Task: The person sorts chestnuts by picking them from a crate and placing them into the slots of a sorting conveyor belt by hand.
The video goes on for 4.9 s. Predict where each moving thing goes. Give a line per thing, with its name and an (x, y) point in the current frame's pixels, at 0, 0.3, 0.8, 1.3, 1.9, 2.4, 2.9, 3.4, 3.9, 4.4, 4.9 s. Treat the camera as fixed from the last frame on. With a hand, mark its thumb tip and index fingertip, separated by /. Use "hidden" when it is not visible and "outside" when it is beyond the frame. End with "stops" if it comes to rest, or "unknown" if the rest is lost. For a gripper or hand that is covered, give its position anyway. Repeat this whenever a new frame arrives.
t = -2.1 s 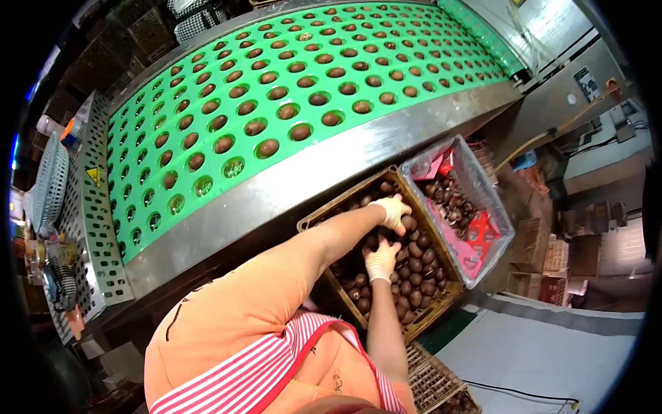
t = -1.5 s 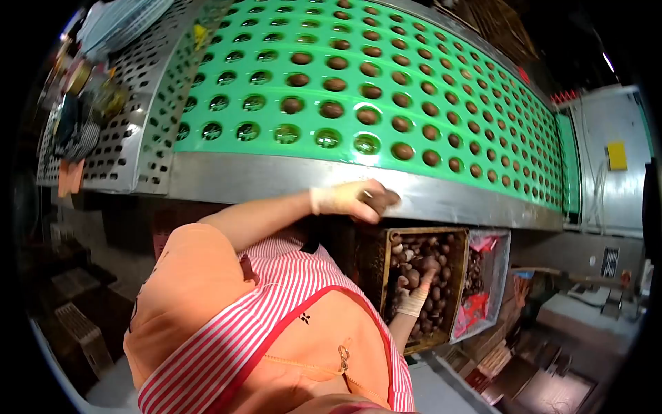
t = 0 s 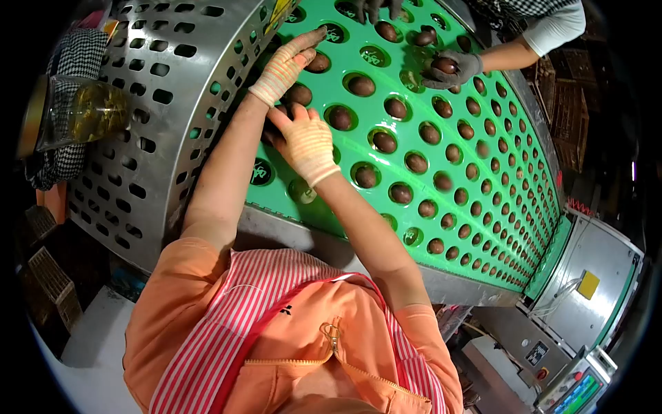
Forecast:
handful of brown chestnuts: (288, 112) (327, 146) hidden hidden hidden hidden hidden hidden hidden hidden hidden
handful of brown chestnuts: hidden hidden hidden hidden hidden hidden hidden (409, 333) (347, 205) hidden hidden
handful of brown chestnuts: hidden hidden hidden hidden hidden (385, 326) (383, 322) (386, 327) (427, 285) (414, 231) (360, 241)
left hand: (314, 53)/(324, 33) (295, 84)/(300, 66) (335, 129)/(353, 120) (363, 175)/(377, 170) (398, 327)/(411, 322) (375, 311)/(387, 299) (373, 322)/(374, 306) (401, 344)/(407, 333) (351, 221)/(354, 192) (281, 161)/(289, 149) (353, 255)/(363, 230)
right hand: (273, 138)/(274, 116) (322, 164)/(317, 148) (384, 281)/(395, 272) (366, 345)/(372, 343) (383, 331)/(395, 331) (382, 326)/(390, 324) (375, 327)/(385, 318) (382, 326)/(391, 322) (425, 286)/(434, 270) (407, 246)/(413, 220) (363, 253)/(367, 228)

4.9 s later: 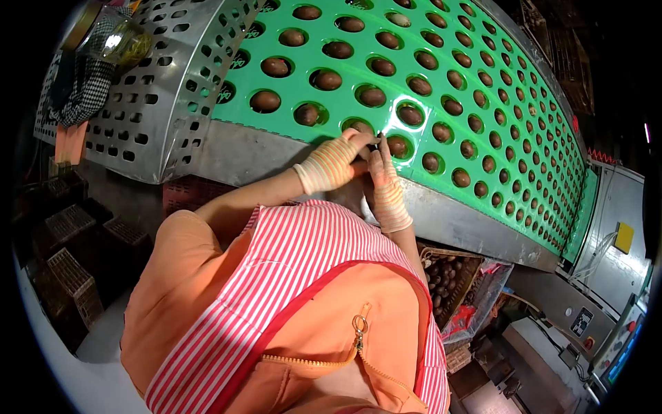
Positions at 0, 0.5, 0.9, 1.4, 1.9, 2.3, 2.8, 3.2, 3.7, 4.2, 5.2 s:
left hand: (366, 166)/(372, 137) (263, 41)/(270, 30) (302, 110)/(324, 106) (331, 115)/(325, 98) (386, 121)/(388, 108) (403, 94)/(409, 60) (436, 182)/(459, 157) (441, 183)/(459, 169) (425, 301)/(442, 290) (399, 304)/(425, 293) (429, 285)/(442, 286)
right hand: (375, 155)/(376, 135) (397, 179)/(404, 167) (412, 188)/(423, 177) (426, 166)/(427, 156) (396, 161)/(414, 142) (430, 203)/(450, 198) (434, 207)/(447, 203) (428, 280)/(440, 278) (394, 324)/(411, 323) (422, 301)/(422, 302) (431, 302)/(429, 300)

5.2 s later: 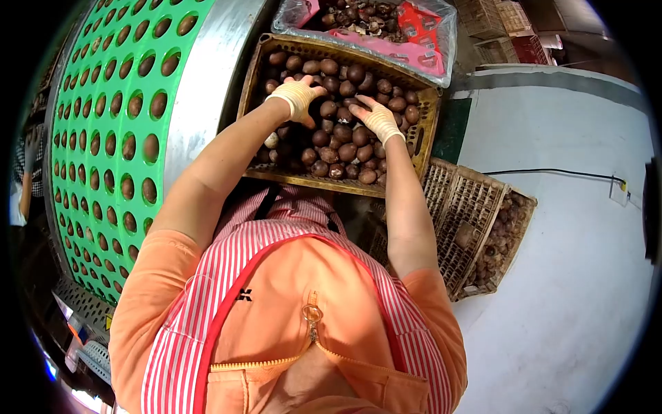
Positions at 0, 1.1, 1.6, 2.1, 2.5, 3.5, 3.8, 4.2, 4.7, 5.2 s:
handful of brown chestnuts: hidden hidden (231, 180) (141, 236) (111, 212) hidden hidden hidden hidden hidden
handful of brown chestnuts: (359, 108) (342, 138) (347, 130) (138, 164) (92, 173) hidden hidden hidden hidden hidden
handful of brown chestnuts: hidden hidden hidden hidden hidden hidden hidden hidden (309, 150) (376, 163)
left hand: (308, 126)/(322, 91) (310, 167)/(305, 145) (249, 195)/(234, 165) (142, 232)/(139, 226) (117, 215)/(111, 215) (134, 164)/(125, 151) (137, 147)/(122, 137) (300, 170)/(288, 143) (278, 160)/(279, 156) (327, 133)/(320, 110)
right hand: (350, 107)/(358, 98) (339, 157)/(335, 130) (335, 140)/(338, 122) (140, 179)/(130, 160) (105, 173)/(96, 182) (174, 224)/(157, 216) (296, 169)/(299, 148) (303, 153)/(309, 125) (312, 168)/(304, 142) (381, 151)/(365, 144)

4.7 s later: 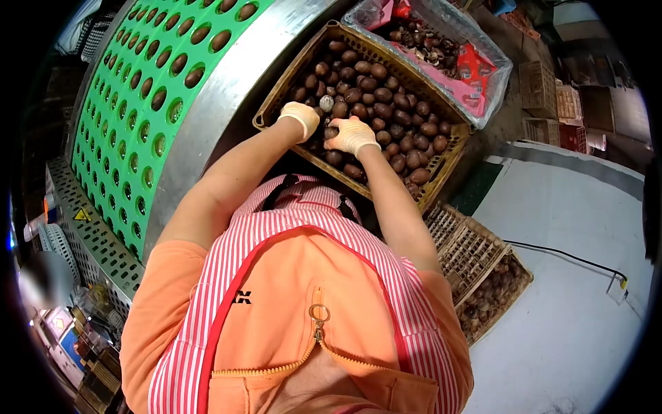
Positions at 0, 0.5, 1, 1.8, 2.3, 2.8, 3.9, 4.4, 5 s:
handful of brown chestnuts: hidden (356, 110) (325, 107) (114, 156) (123, 149) hidden hidden hidden hidden
handful of brown chestnuts: (333, 132) (390, 161) (382, 129) (124, 119) (113, 118) hidden hidden hidden hidden
left hand: (302, 130)/(304, 127) (356, 126)/(359, 105) (328, 126)/(337, 104) (118, 158)/(113, 155) (112, 136)/(110, 129) (135, 172)/(130, 166) (199, 73)/(189, 54) (306, 124)/(322, 102) (314, 138)/(320, 113)
right hand: (329, 148)/(332, 125) (399, 150)/(386, 141) (404, 108)/(383, 98) (128, 127)/(123, 114) (119, 114)/(106, 121) (148, 133)/(137, 131) (389, 170)/(408, 148) (388, 176)/(398, 153) (388, 182)/(391, 163)

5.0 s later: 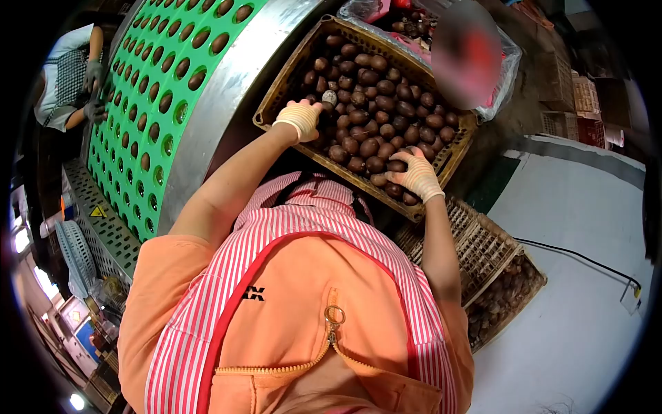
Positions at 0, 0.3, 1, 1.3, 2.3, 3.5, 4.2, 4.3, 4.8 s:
handful of brown chestnuts: hidden (317, 123) (334, 139) (334, 106) (128, 217) (136, 202) hidden hidden hidden
handful of brown chestnuts: (396, 166) (392, 165) (379, 161) (375, 163) (190, 145) hidden hidden hidden hidden
left hand: (313, 135)/(319, 109) (314, 142)/(315, 128) (333, 157)/(322, 136) (337, 122)/(333, 102) (118, 218)/(125, 203) (119, 181)/(114, 178) (137, 202)/(127, 196) (138, 198)/(127, 187) (150, 189)/(141, 183)
right hand: (390, 178)/(394, 158) (384, 175)/(395, 158) (367, 171)/(378, 158) (362, 175)/(373, 159) (177, 148)/(188, 135) (108, 128)/(101, 125) (124, 136)/(120, 129) (137, 139)/(133, 132) (207, 166)/(205, 157)

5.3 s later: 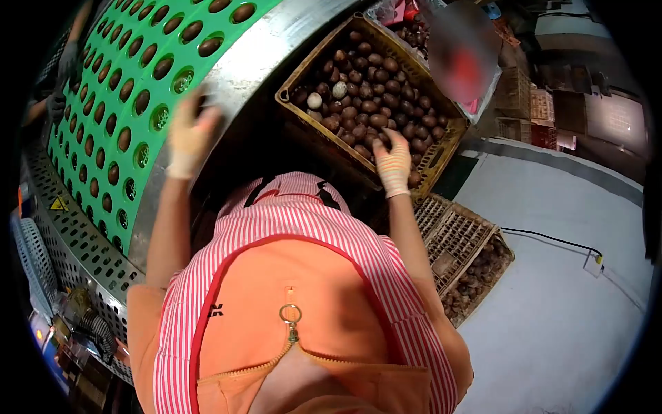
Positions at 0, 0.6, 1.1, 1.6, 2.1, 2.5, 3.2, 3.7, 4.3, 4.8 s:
handful of brown chestnuts: hidden hidden (359, 110) (138, 161) (128, 192) hidden hidden hidden hidden hidden
handful of brown chestnuts: hidden (368, 126) (380, 124) (224, 72) (167, 90) (122, 178) hidden hidden hidden hidden
left hand: (217, 107)/(205, 86) (351, 147)/(347, 133) (362, 130)/(355, 111) (128, 163)/(123, 161) (132, 197)/(124, 189) (132, 182)/(118, 171) (140, 181)/(126, 174) (217, 129)/(200, 102) (324, 111)/(330, 98) (325, 116)/(326, 109)
right hand: (376, 141)/(384, 128) (358, 136)/(367, 117) (366, 128)/(372, 114) (220, 91)/(212, 63) (174, 90)/(158, 90) (122, 184)/(121, 172) (226, 132)/(227, 120) (392, 159)/(407, 146) (382, 137)/(389, 126) (430, 112)/(430, 107)

